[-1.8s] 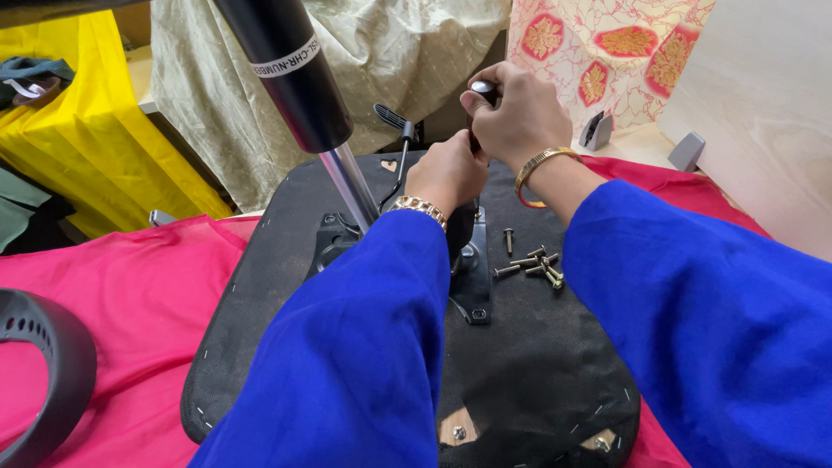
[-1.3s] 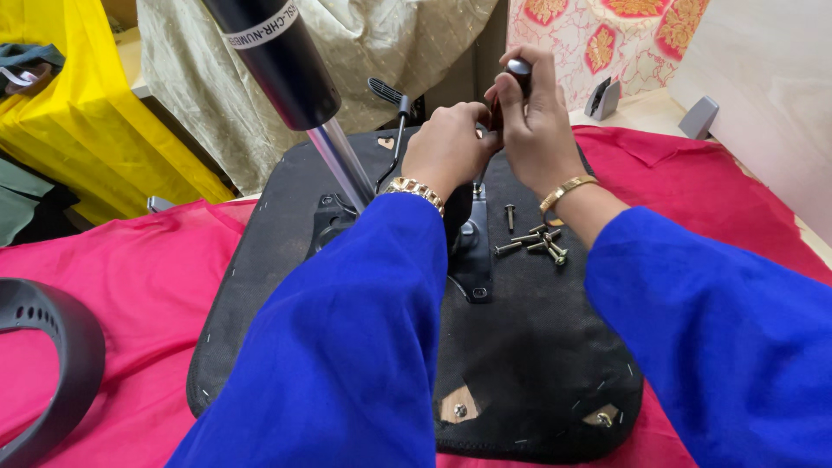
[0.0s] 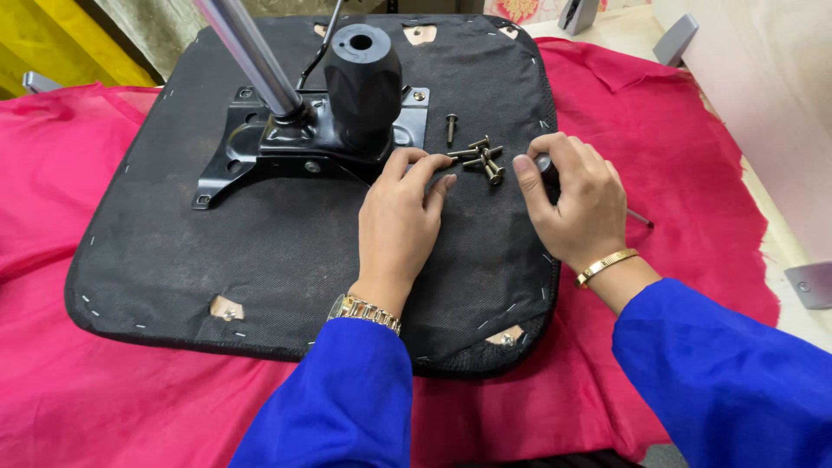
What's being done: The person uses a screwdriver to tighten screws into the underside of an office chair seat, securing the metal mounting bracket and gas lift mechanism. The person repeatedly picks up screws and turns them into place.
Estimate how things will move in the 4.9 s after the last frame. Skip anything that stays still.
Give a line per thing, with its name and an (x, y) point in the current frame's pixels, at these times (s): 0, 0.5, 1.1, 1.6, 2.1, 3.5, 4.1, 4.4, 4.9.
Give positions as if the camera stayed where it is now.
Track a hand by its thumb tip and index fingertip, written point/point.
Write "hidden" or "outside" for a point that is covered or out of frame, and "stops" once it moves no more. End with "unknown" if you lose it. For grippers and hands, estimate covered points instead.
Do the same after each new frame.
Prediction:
black and red screwdriver: (585, 190) (637, 211) (630, 209) (631, 212) (632, 213) (571, 107) (444, 109) (433, 109) (404, 109)
brass-colored screw: hidden (495, 175) (402, 204) (394, 206) (398, 206) stops
left hand: (452, 177)/(444, 164) (501, 181)/(492, 175) (400, 199)/(398, 198) (391, 196)/(381, 189) (399, 193)/(389, 195) (419, 213)/(387, 187) (410, 215)/(400, 202) stops
right hand: (517, 159)/(535, 155) (541, 165)/(553, 165) (536, 165)/(548, 165) (536, 167)/(548, 167) (535, 166)/(548, 167) (534, 121)/(534, 79) (437, 39)/(461, 10) (425, 42)/(452, 12) (376, 65)/(416, 14)

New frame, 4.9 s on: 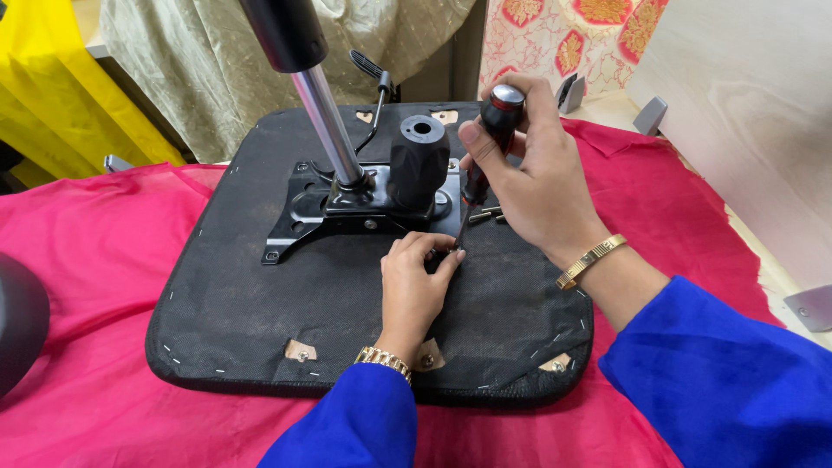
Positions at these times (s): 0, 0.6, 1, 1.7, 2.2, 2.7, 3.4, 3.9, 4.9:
black and red screwdriver: (484, 162) (441, 170) (451, 174) (438, 158) (446, 159) (432, 163) (431, 174) stops
right hand: (467, 132)/(493, 98) (438, 148)/(431, 100) (432, 154)/(449, 105) (438, 138)/(436, 97) (449, 141)/(444, 94) (432, 154)/(427, 98) (419, 157)/(448, 108) (425, 160)/(453, 115) (421, 141)/(438, 109)

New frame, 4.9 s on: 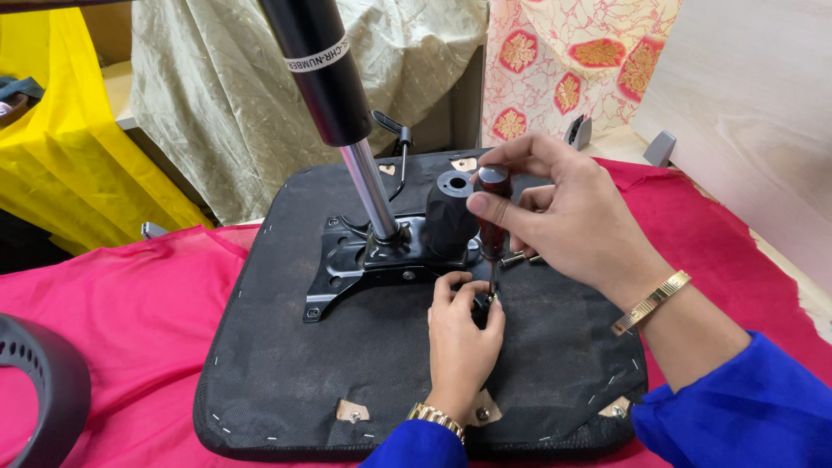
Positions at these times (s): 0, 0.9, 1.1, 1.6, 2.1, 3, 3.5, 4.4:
black and red screwdriver: (493, 231) (488, 223) (489, 224) (494, 228) (499, 225) (493, 225) (492, 226) (510, 225)
left hand: (499, 306)/(487, 291) (493, 172)/(482, 183) (494, 166)/(472, 159) (507, 156)/(441, 129) (502, 162)/(458, 145) (483, 166)/(457, 157) (489, 167)/(465, 160) (509, 178)/(465, 160)
right hand: (477, 204)/(488, 170) (494, 189)/(465, 160) (493, 192)/(473, 163) (505, 208)/(482, 170) (500, 207)/(482, 171) (499, 213)/(463, 167) (498, 215)/(460, 162) (502, 207)/(489, 169)

